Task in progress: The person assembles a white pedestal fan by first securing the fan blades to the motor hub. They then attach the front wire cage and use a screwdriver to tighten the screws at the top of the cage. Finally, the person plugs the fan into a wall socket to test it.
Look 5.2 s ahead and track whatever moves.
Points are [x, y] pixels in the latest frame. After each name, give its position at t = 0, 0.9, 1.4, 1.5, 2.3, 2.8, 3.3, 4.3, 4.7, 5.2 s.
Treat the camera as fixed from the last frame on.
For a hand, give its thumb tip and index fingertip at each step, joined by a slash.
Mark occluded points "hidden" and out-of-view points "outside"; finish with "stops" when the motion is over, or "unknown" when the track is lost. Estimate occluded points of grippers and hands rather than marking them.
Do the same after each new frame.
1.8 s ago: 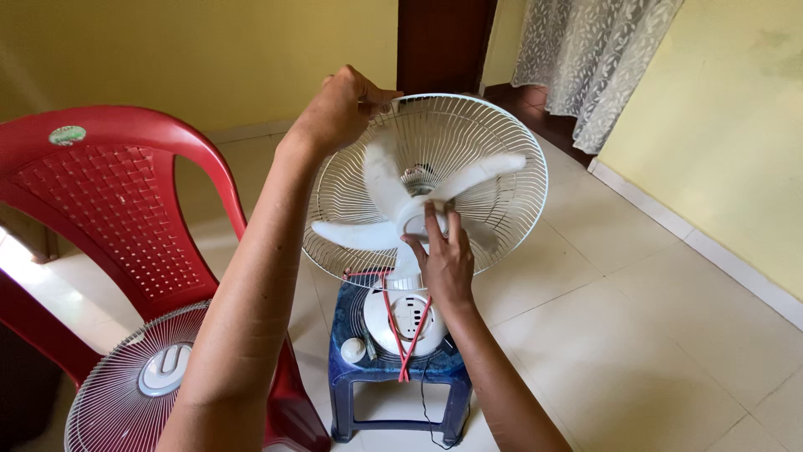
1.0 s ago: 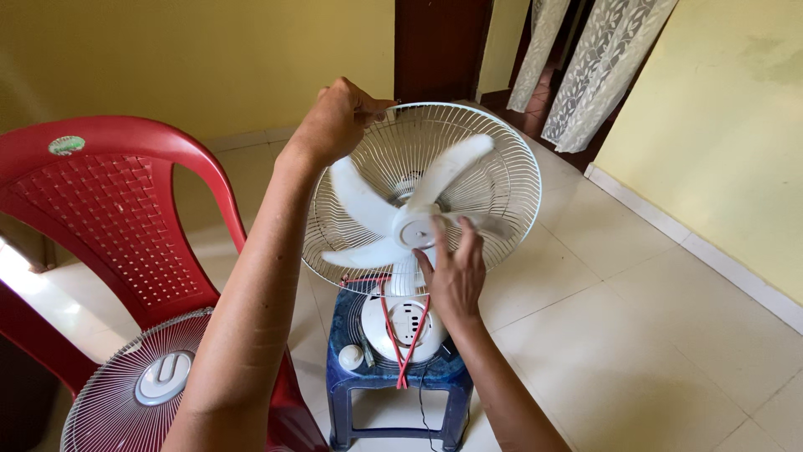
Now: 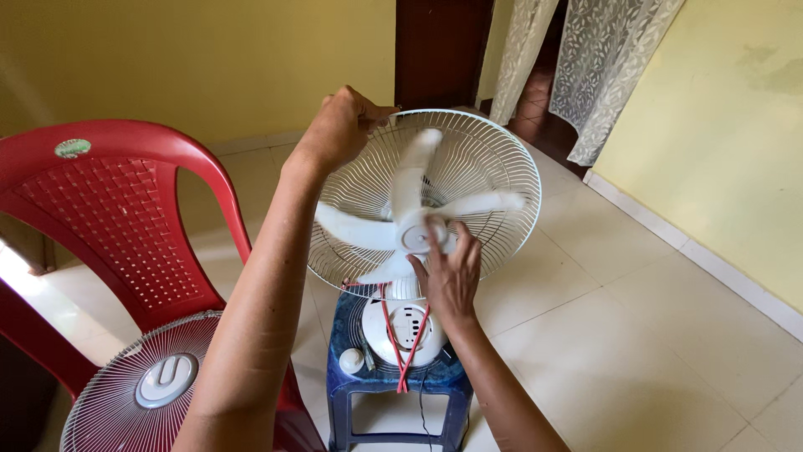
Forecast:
small white blade cap: [351, 360] [351, 360] [351, 360] [351, 360] [351, 360] [351, 360] [351, 360] [391, 324] [416, 243] [416, 242]
left hand: [371, 121]/[391, 111] [377, 119]/[391, 111] [361, 123]/[358, 133] [362, 124]/[369, 130] [373, 119]/[392, 108] [370, 122]/[394, 108] [397, 138]/[391, 105] [417, 168]/[392, 110] stops
right hand: [415, 258]/[429, 218] [408, 255]/[428, 218] [409, 255]/[419, 217] [435, 257]/[403, 231] [412, 260]/[417, 221] [417, 258]/[403, 227] [398, 273]/[401, 249] [377, 322]/[384, 307] [414, 255]/[424, 236] [416, 258]/[424, 239]

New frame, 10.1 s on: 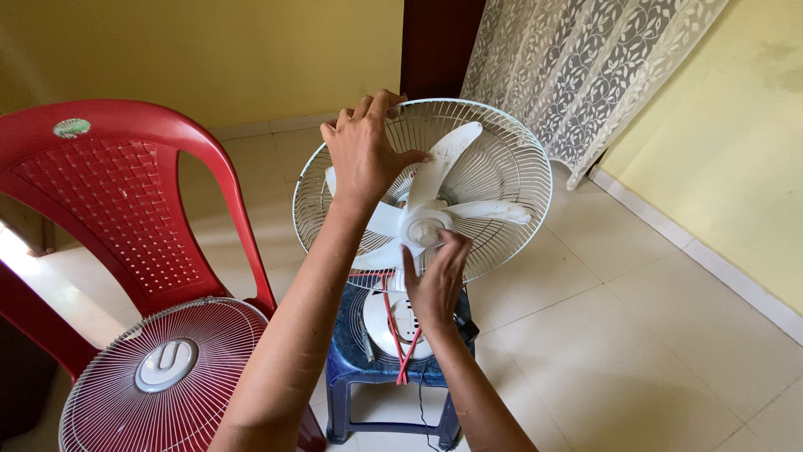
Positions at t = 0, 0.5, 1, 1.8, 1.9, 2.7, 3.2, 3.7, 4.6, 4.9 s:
left hand: [429, 161]/[398, 101] [426, 160]/[393, 104] [428, 160]/[397, 104] [424, 163]/[394, 106] [423, 162]/[393, 105] [425, 161]/[398, 102] [428, 161]/[400, 102] [429, 163]/[395, 106] [434, 164]/[399, 102] [425, 185]/[386, 94]
right hand: [409, 247]/[442, 234] [417, 235]/[431, 234] [417, 233]/[434, 234] [423, 242]/[425, 236] [413, 239]/[426, 237] [418, 239]/[428, 234] [435, 247]/[422, 234] [424, 243]/[428, 237] [434, 249]/[417, 238] [424, 245]/[437, 230]

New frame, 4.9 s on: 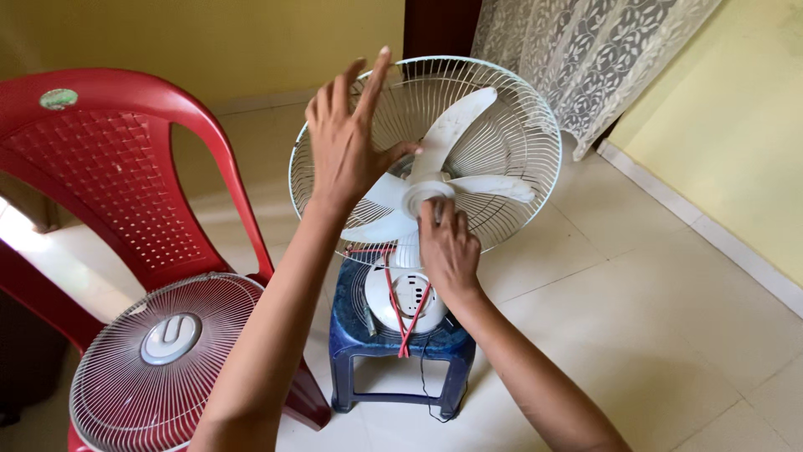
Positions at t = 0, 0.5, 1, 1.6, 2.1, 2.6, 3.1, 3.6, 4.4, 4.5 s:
front wire fan cage: [171, 339] [171, 339] [171, 354] [212, 434] [227, 399] [377, 330] [407, 311] [441, 309] [440, 254] [429, 243]
left hand: [424, 153]/[381, 52] [219, 324]/[165, 329] [146, 416]/[112, 440] outside/[136, 440] [124, 410]/[156, 373] [208, 307]/[235, 301] [237, 302]/[266, 283] [262, 293]/[291, 276] [277, 257]/[297, 244] [278, 245]/[293, 242]
right hand: [423, 217]/[436, 202] [401, 281]/[415, 251] [340, 369]/[342, 347] [338, 368]/[337, 371] [410, 299]/[400, 302] [523, 269]/[507, 259] [561, 271]/[544, 252] [591, 263]/[581, 256] [565, 213]/[564, 206] [567, 201]/[557, 203]

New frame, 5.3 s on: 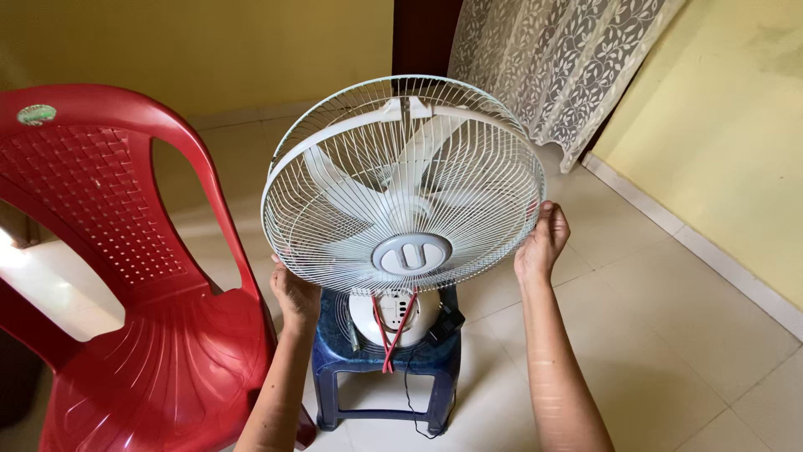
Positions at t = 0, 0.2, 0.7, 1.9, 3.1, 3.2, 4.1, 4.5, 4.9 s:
front wire fan cage: [410, 251] [410, 248] [416, 246] [410, 229] [409, 234] [406, 231] [402, 227] [399, 236] [402, 230]
left hand: [281, 257]/[293, 252] [281, 255]/[294, 253] [283, 259]/[293, 257] [274, 247]/[298, 242] [273, 239]/[296, 232] [272, 237]/[295, 228] [274, 225]/[295, 217] [271, 233]/[294, 227] [276, 219]/[298, 217]
right hand: [548, 204]/[540, 208] [545, 201]/[535, 207] [548, 194]/[534, 197] [537, 172]/[530, 178] [542, 177]/[532, 184] [541, 179]/[527, 186] [518, 122]/[517, 119] [508, 117]/[506, 114] [515, 113]/[514, 111]

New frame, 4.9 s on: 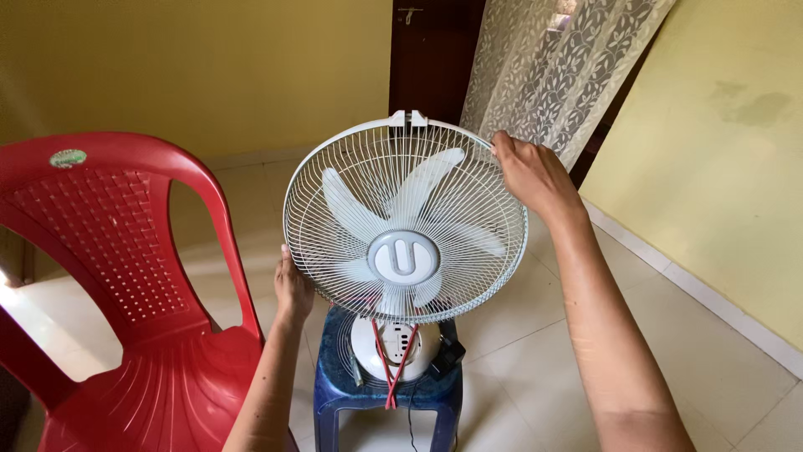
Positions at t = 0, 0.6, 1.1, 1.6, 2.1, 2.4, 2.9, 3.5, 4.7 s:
left hand: [282, 247]/[303, 245] [334, 128]/[330, 132] [378, 109]/[372, 120] [381, 112]/[371, 120] [390, 108]/[375, 122] [390, 110]/[375, 131] [385, 111]/[374, 122] [377, 115]/[370, 119] [400, 110]/[387, 117]
right hand: [507, 149]/[506, 147] [498, 147]/[501, 142] [491, 150]/[496, 150] [478, 142]/[498, 140] [501, 139]/[500, 134] [500, 140]/[495, 137] [498, 132]/[483, 118] [427, 126]/[423, 119] [466, 135]/[457, 126]

